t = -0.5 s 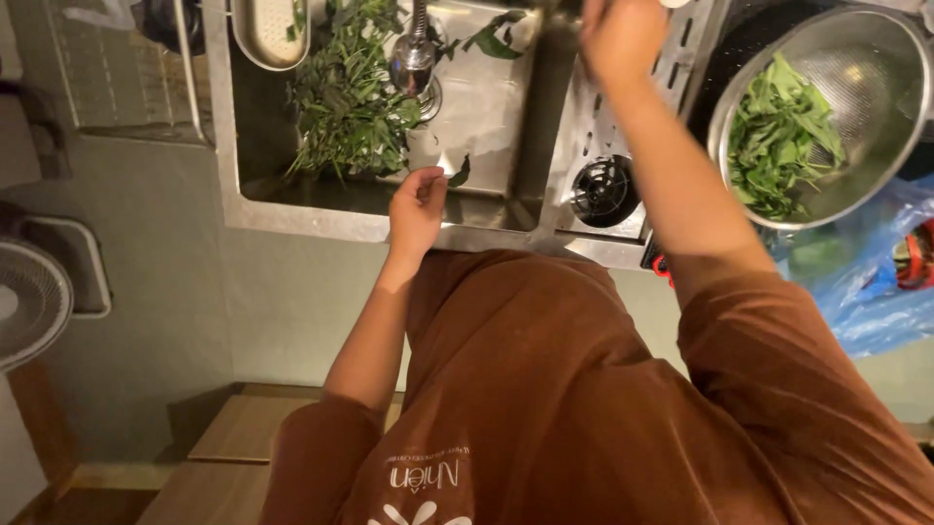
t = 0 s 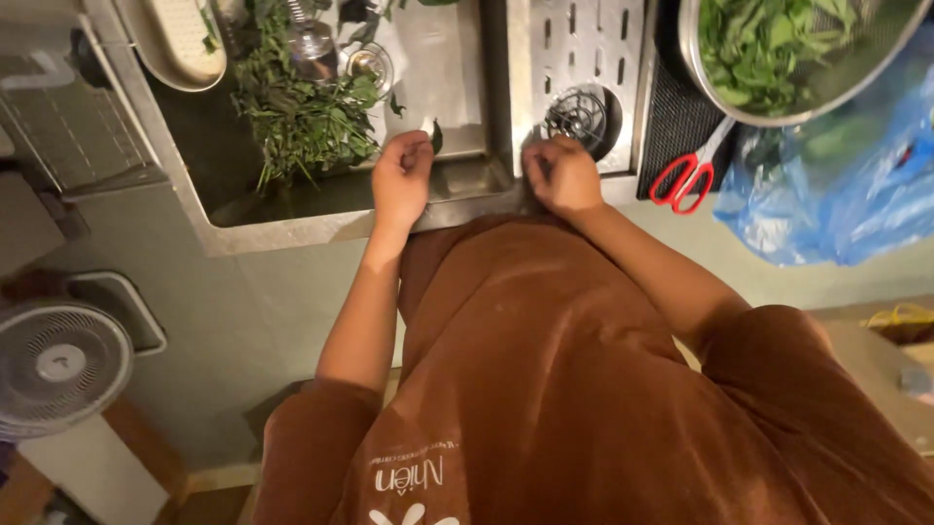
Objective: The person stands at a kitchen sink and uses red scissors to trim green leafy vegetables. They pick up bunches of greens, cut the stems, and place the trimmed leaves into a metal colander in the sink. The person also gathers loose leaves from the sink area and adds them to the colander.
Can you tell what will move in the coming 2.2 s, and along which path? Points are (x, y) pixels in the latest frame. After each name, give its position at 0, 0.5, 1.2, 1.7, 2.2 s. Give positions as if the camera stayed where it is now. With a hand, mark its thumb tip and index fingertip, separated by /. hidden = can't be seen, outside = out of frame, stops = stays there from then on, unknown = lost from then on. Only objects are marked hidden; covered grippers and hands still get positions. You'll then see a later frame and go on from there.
left hand: (428, 147)/(425, 137) (524, 175)/(521, 166) (532, 184)/(528, 174) (525, 160)/(521, 153) (447, 160)/(441, 154)
right hand: (530, 158)/(530, 154) (608, 169)/(609, 161) (563, 178)/(574, 173) (628, 137)/(633, 141) outside

